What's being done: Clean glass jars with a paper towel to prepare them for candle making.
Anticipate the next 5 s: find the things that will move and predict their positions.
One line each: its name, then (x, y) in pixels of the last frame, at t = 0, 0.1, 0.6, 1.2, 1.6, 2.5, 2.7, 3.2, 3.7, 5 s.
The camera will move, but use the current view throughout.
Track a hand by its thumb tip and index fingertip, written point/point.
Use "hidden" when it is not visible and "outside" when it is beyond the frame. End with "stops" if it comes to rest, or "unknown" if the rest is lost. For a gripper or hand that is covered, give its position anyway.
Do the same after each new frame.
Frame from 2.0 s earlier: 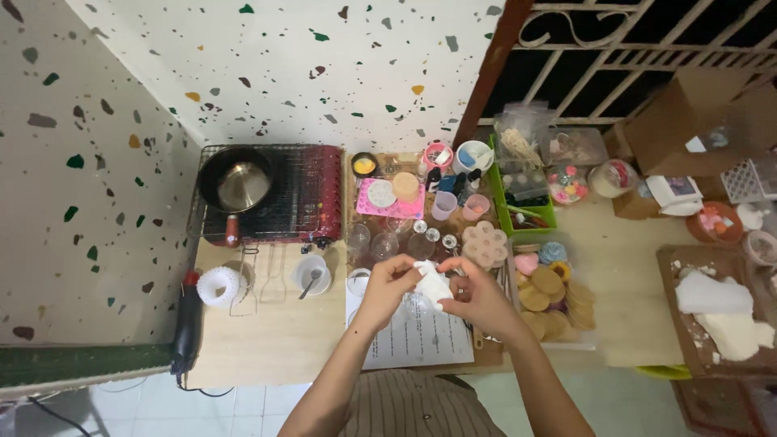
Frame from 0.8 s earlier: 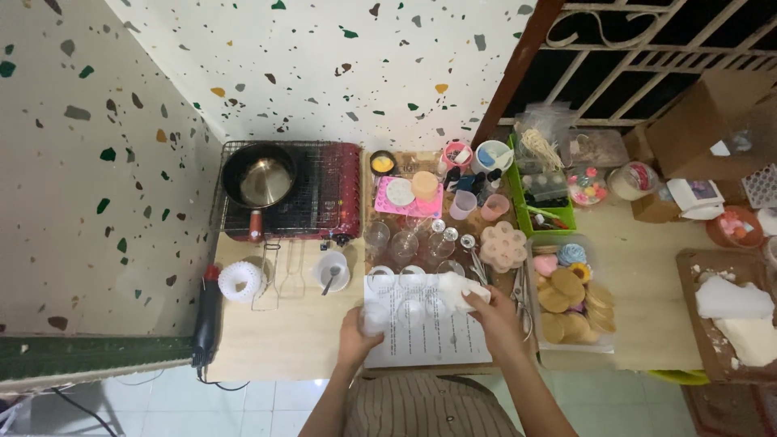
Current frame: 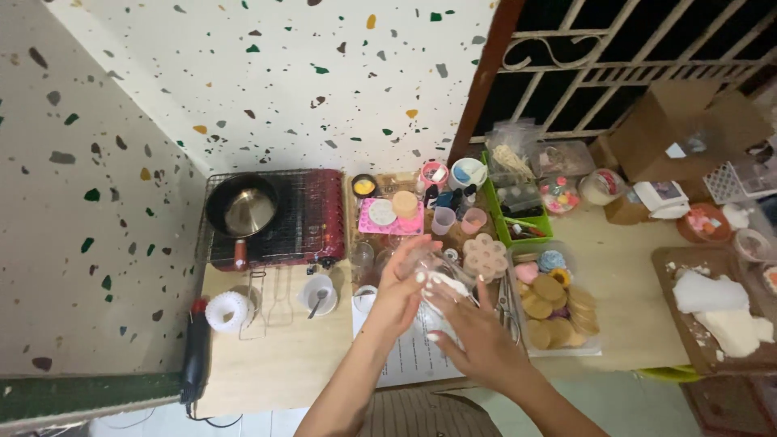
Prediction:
white paper towel: (442, 290) (443, 292) (447, 287) (431, 288) (458, 242) (440, 254) (432, 282) (527, 275) (445, 279) (428, 286)
clear glass jar: (429, 273) (443, 273) (453, 256) (447, 257) (461, 253) (441, 268) (428, 249) (415, 258) (429, 269) (388, 282)
left hand: (426, 277)/(424, 240) (440, 273)/(438, 238) (444, 280)/(442, 212) (445, 282)/(457, 232) (438, 244)/(439, 224) (421, 244)/(429, 229) (421, 255)/(429, 225) (397, 229)/(410, 228) (416, 243)/(429, 249) (385, 308)/(388, 263)
right hand: (435, 332)/(432, 291) (431, 326)/(429, 279) (465, 307)/(445, 274) (458, 323)/(435, 276) (448, 294)/(440, 251) (432, 314)/(417, 266) (436, 313)/(422, 269) (518, 290)/(513, 263) (465, 305)/(449, 278) (441, 281)/(437, 277)

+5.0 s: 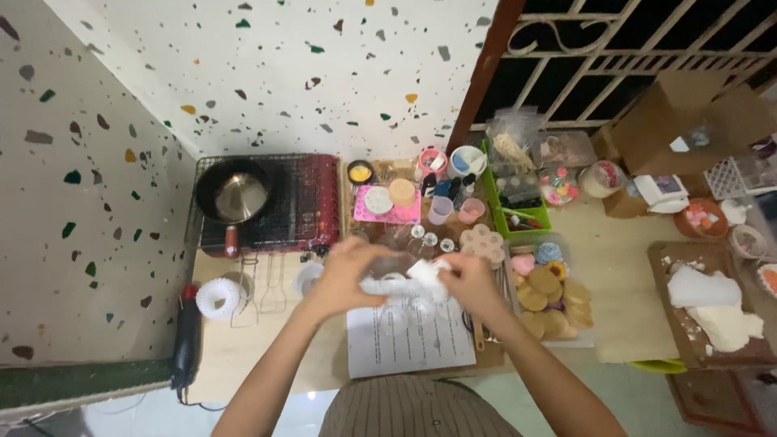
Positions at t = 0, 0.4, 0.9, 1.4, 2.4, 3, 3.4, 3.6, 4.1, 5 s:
white paper towel: (426, 278) (441, 308) (398, 345) (399, 334) (455, 283) (495, 258) (431, 285) (461, 282) (447, 271) (450, 263)
clear glass jar: (386, 274) (357, 329) (360, 325) stops
clear glass jar: hidden (395, 321) (400, 322) (398, 290) (425, 311) (421, 269) (429, 264) (429, 261) (447, 263) (449, 261)
left hand: (382, 300)/(386, 255) (368, 346)/(351, 313) (365, 342)/(349, 306) (358, 294)/(380, 291) (407, 281)/(444, 285) (395, 240)/(427, 245) (402, 235)/(421, 234) (408, 234)/(427, 233) (430, 242)/(443, 248) (436, 241)/(436, 226)
right hand: (439, 274)/(435, 269) (446, 309)/(443, 302) (400, 348)/(396, 341) (413, 335)/(397, 322) (460, 288)/(468, 284) (490, 285)/(496, 279) (435, 326)/(443, 290) (446, 332)/(444, 292) (456, 315)/(438, 268) (437, 299)/(433, 252)

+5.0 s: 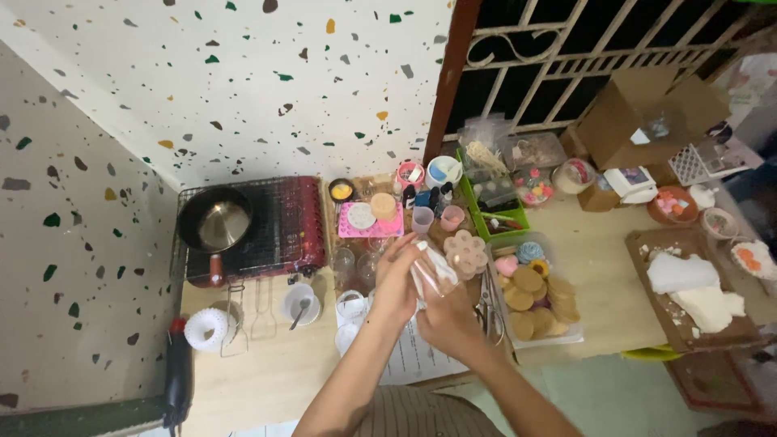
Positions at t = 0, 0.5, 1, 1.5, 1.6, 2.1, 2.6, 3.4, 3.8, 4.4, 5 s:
white paper towel: (431, 269) (427, 276) (411, 294) (404, 284) (407, 289) (421, 265) (407, 344) (414, 356) (399, 348) (410, 332) (419, 299)
clear glass jar: (431, 268) (423, 245) (400, 258) (399, 275) (401, 279) (412, 282) (398, 299) (386, 336) (386, 336) (386, 336) hidden
clear glass jar: (411, 317) (411, 317) (411, 317) (411, 317) (411, 317) (411, 317) (411, 317) (411, 317) (411, 317) (413, 319) (410, 281)
left hand: (416, 250)/(416, 235) (401, 268)/(410, 225) (395, 252)/(391, 221) (383, 246)/(397, 244) (387, 251)/(400, 248) (390, 261)/(395, 239) (390, 326)/(426, 286) (331, 332)/(332, 327) (343, 338)/(345, 333) (363, 338)/(371, 344) (409, 274)/(414, 265)
right hand: (421, 306)/(413, 260) (437, 299)/(413, 258) (420, 310)/(400, 271) (437, 314)/(409, 276) (429, 315)/(404, 284) (438, 277)/(432, 263) (411, 324)/(399, 329) (411, 353)/(417, 357) (401, 345)/(404, 346) (421, 344)/(412, 335) (425, 326)/(408, 301)

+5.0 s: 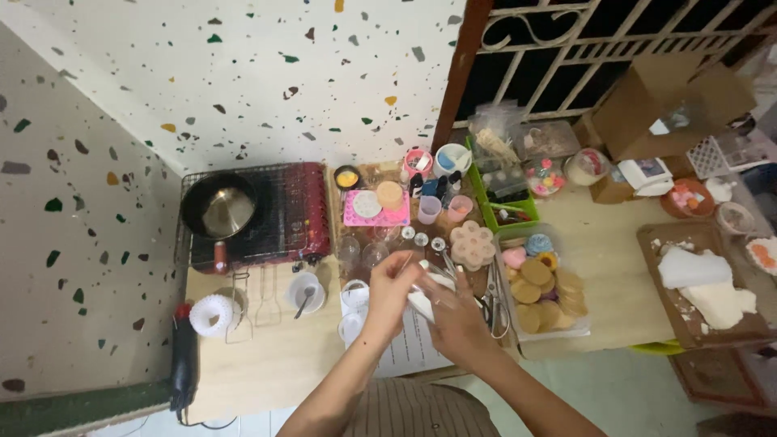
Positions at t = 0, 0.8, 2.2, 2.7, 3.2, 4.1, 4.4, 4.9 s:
white paper towel: (429, 293) (440, 272) (430, 287) (468, 270) (439, 290) (443, 346) (483, 315) (429, 335)
clear glass jar: (427, 282) (438, 260) (406, 258) (409, 262) (428, 282) (425, 320) (454, 313) (429, 326)
left hand: (419, 267)/(424, 258) (428, 268)/(424, 240) (411, 285)/(421, 228) (393, 251)/(413, 227) (415, 251)/(431, 252) (412, 356)/(458, 309) (405, 306)/(435, 240) (336, 296)/(334, 264)
right hand: (434, 320)/(417, 294) (437, 301)/(425, 270) (456, 293)/(425, 272) (485, 322)/(480, 299) (457, 298)/(442, 280) (455, 298)/(443, 300) (471, 313)/(469, 319) (439, 330)/(445, 334)

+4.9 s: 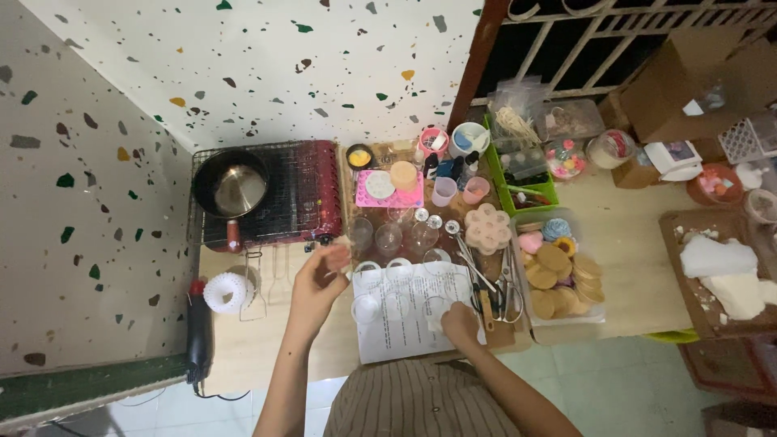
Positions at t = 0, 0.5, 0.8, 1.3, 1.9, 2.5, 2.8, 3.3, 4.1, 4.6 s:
white paper towel: (437, 318) (452, 314) (446, 298) (459, 306) (456, 293) (462, 288) (457, 285) (455, 279) (440, 271) (463, 289)
clear glass jar: (458, 290) (458, 290) (457, 288) (447, 281) (452, 275) (469, 277) (467, 274) (451, 255) (458, 238) (453, 264)
left hand: (345, 278)/(343, 247) (343, 278)/(342, 253) (366, 281)/(366, 260) (429, 260)/(441, 252) (431, 241)/(450, 245) (447, 233)/(450, 237) (449, 228)/(446, 234) (447, 248)/(446, 227) (454, 237)/(450, 204) (456, 303)/(478, 240)
right hand: (447, 314)/(453, 317) (458, 302)/(461, 300) (457, 302)/(452, 297) (479, 310)/(471, 295) (477, 316)/(472, 301) (477, 318)/(475, 293) (465, 313)/(448, 281) (474, 297)/(462, 284) (445, 290)/(436, 259) (504, 283)/(456, 264)

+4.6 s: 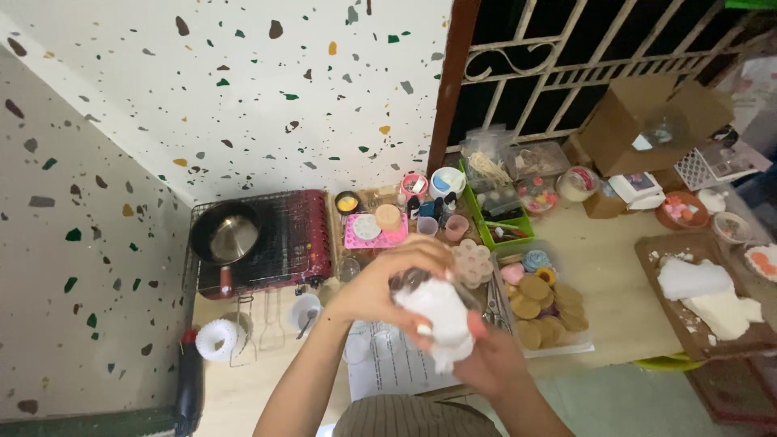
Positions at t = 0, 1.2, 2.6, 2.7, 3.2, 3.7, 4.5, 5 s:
white paper towel: (439, 320) (425, 292) (485, 347) (498, 326) (461, 333) (458, 329) stops
clear glass jar: (421, 293) (402, 273) (481, 355) (461, 327) (456, 344) stops
left hand: (427, 329)/(439, 269) (381, 258)/(402, 243) (442, 376)/(487, 393) (420, 338)/(469, 336) (328, 344)/(317, 306) (351, 329)/(345, 300) (250, 408)/(251, 400) (204, 354)/(200, 348)
right hand: (476, 311)/(433, 297) (450, 340)/(420, 296) (486, 352)/(481, 344) (503, 326)/(506, 325) (471, 330)/(476, 333) (467, 334)/(471, 334) (410, 377)/(409, 368) (434, 397)/(436, 384)

